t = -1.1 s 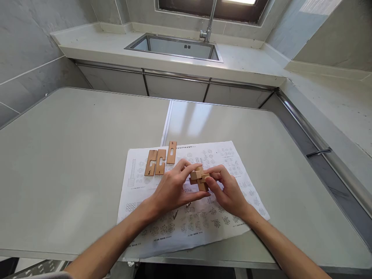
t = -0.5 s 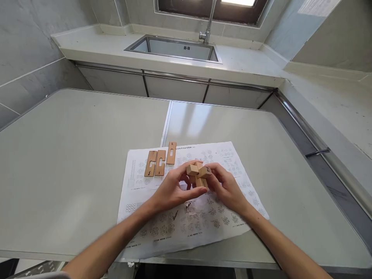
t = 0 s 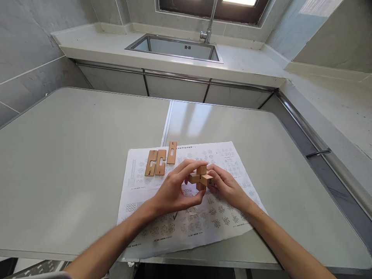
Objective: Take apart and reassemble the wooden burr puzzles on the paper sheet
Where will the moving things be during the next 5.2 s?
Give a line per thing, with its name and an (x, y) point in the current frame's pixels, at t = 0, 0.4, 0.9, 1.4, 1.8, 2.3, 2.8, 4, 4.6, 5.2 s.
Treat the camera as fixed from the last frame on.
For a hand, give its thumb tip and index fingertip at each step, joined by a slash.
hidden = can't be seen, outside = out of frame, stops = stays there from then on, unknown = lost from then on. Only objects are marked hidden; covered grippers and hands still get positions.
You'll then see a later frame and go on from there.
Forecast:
chunky wooden cross burr puzzle: (201, 177) (212, 156) (229, 148) (225, 149) stops
flat wooden piece with C-shaped notch: (151, 163) (151, 163) (151, 163) hidden hidden hidden (157, 167) (169, 172) (163, 160) (172, 158)
flat wooden piece with C-shaped notch: (160, 162) (160, 162) (160, 162) (160, 162) (161, 165) (161, 165) (163, 165) (178, 171) (182, 163) (182, 163)
flat wooden piece with oval slot: (172, 153) (172, 153) (172, 153) (172, 153) (172, 153) (171, 156) (172, 164) (188, 167) (201, 167) (205, 162)
left hand: (201, 190)/(210, 165) (197, 175)/(197, 154) (193, 176)/(198, 170) (172, 172)/(169, 146) (172, 179)/(172, 145) (175, 177)/(175, 145) (172, 180)/(173, 149) (174, 192)/(178, 159) (164, 166)/(162, 158) (170, 160)/(168, 166)
right hand: (209, 170)/(206, 180) (220, 155)/(217, 164) (231, 148)/(234, 152) (229, 151)/(237, 151) (214, 165)/(214, 166) (221, 159)/(223, 163) (217, 162)/(218, 165) (192, 192)/(185, 175) (203, 174)/(203, 164) (208, 167)/(206, 169)

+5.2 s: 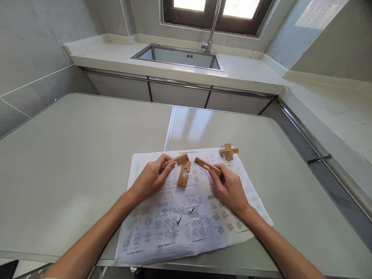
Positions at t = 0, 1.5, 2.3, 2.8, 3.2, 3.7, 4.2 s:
flat wooden piece with C-shaped notch: (176, 161) (193, 173) stops
flat wooden piece with oval slot: (208, 166) (203, 166) (200, 169) (193, 173) stops
left hand: (174, 163)/(172, 169) (190, 177)/(191, 185) (190, 177)/(189, 187) (190, 177)/(190, 187) (192, 177)/(189, 186) (191, 178)/(190, 188) (193, 180)/(196, 185)
right hand: (211, 171)/(209, 173) (210, 179)/(204, 162) (206, 182)/(200, 165) (201, 186)/(194, 169) (201, 186)/(194, 169) (203, 184)/(195, 168) (204, 183)/(197, 166)

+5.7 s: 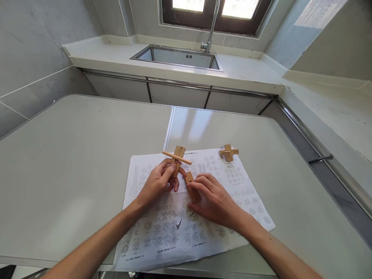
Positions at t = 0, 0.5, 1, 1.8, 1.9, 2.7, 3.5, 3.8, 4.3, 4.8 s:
flat wooden piece with C-shaped notch: (177, 160) (177, 161) (178, 160) (187, 170) (187, 170) (188, 180) (188, 180) (188, 183) (193, 186) (197, 176)
flat wooden piece with C-shaped notch: (192, 187) (191, 180) (193, 182) (208, 167) (205, 167) (198, 172) (199, 172) (196, 175) (191, 181) (196, 170)
flat wooden piece with oval slot: (177, 158) (177, 158) (178, 157) (187, 165) (187, 165) (186, 171) (186, 170) (188, 173) (199, 185) (204, 177)
left hand: (178, 162)/(183, 168) (178, 163)/(184, 169) (177, 163)/(184, 167) (185, 174)/(192, 176) (186, 175)/(190, 181) (187, 180)/(194, 185) (188, 180)/(195, 185) (187, 183)/(195, 188) (190, 188)/(192, 201) (190, 183)/(191, 193)
right hand: (191, 201)/(187, 188) (200, 186)/(196, 177) (199, 183)/(195, 184) (215, 173)/(204, 162) (214, 176)/(202, 164) (209, 179)/(197, 172) (209, 178)/(201, 175) (208, 181)/(199, 176) (203, 185)/(197, 191) (205, 179)/(199, 182)

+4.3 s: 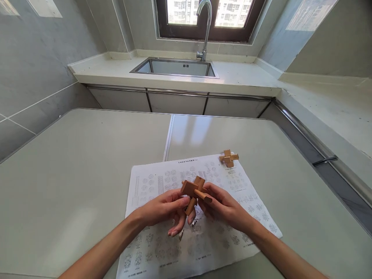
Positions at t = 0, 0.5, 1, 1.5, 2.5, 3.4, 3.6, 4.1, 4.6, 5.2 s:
flat wooden piece with C-shaped notch: (195, 195) (198, 186) (199, 187) (198, 187) (199, 188) (199, 186) (199, 187) (200, 189) (200, 182) (214, 165)
flat wooden piece with C-shaped notch: (192, 191) (196, 180) (194, 183) (192, 183) (192, 185) (193, 183) (193, 184) (194, 185) (198, 178) (215, 166)
flat wooden piece with oval slot: (201, 195) (205, 185) (203, 190) (201, 191) (201, 192) (202, 191) (202, 190) (203, 193) (205, 181) (213, 163)
left hand: (191, 198)/(194, 211) (190, 193)/(192, 203) (190, 195)/(195, 203) (190, 193)/(193, 204) (189, 195)/(193, 204) (190, 194)/(194, 204) (190, 195)/(194, 205) (189, 194)/(193, 207) (186, 186)/(188, 203) (186, 185)/(187, 197)
right hand: (204, 195)/(199, 201) (205, 188)/(201, 191) (204, 191)/(199, 197) (204, 191)/(199, 197) (204, 192)/(201, 200) (205, 190)/(202, 198) (205, 191)/(200, 198) (204, 194)/(201, 201) (205, 189)/(199, 194) (219, 171)/(218, 175)

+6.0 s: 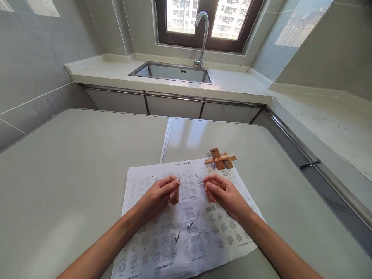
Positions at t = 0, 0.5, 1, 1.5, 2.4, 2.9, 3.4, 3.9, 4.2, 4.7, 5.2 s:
chunky wooden cross burr puzzle: (228, 161) (228, 161) (228, 161) (228, 161) (228, 161) (226, 157) (226, 158) (232, 155) (198, 189) (192, 198) (191, 209)
left hand: (181, 182)/(177, 190) (174, 177)/(170, 187) (176, 180)/(173, 186) (173, 177)/(168, 188) (181, 185)/(176, 192) (182, 186)/(177, 193) (182, 186)/(177, 193) (182, 187)/(177, 194) (190, 213)/(190, 183) (192, 228)/(194, 190) (194, 247)/(197, 202)
right hand: (206, 184)/(204, 184) (197, 193)/(196, 197) (198, 190)/(198, 195) (198, 186)/(198, 191) (231, 162)/(229, 162) (226, 162)/(226, 157) (223, 164)/(225, 155) (237, 163)/(236, 168) (209, 193)/(211, 198) (195, 204)/(190, 209) (191, 216)/(192, 225)

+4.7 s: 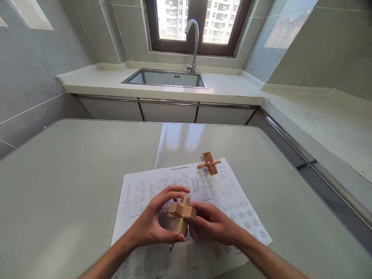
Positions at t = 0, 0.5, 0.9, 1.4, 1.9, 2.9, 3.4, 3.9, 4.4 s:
chunky wooden cross burr puzzle: (183, 214) (184, 225) (183, 217) (183, 208) (183, 215) (180, 210) (171, 197) (175, 204) (183, 211)
thick notched wooden bar: hidden hidden hidden hidden hidden (187, 214) (191, 206) (184, 217) (183, 227)
left hand: (186, 245)/(189, 201) (189, 266)/(193, 214) (189, 252)/(192, 205) (189, 227)/(187, 189) (191, 242)/(190, 201) (195, 239)/(192, 195) (175, 196)/(183, 201) (174, 192)/(175, 214) (186, 212)/(180, 229)
right hand: (190, 217)/(186, 222) (187, 229)/(188, 239) (186, 225)/(191, 233) (189, 215)/(188, 210) (191, 219)/(191, 233) (189, 225)/(189, 203) (188, 222)/(189, 195) (186, 225)/(185, 198) (191, 218)/(192, 218)

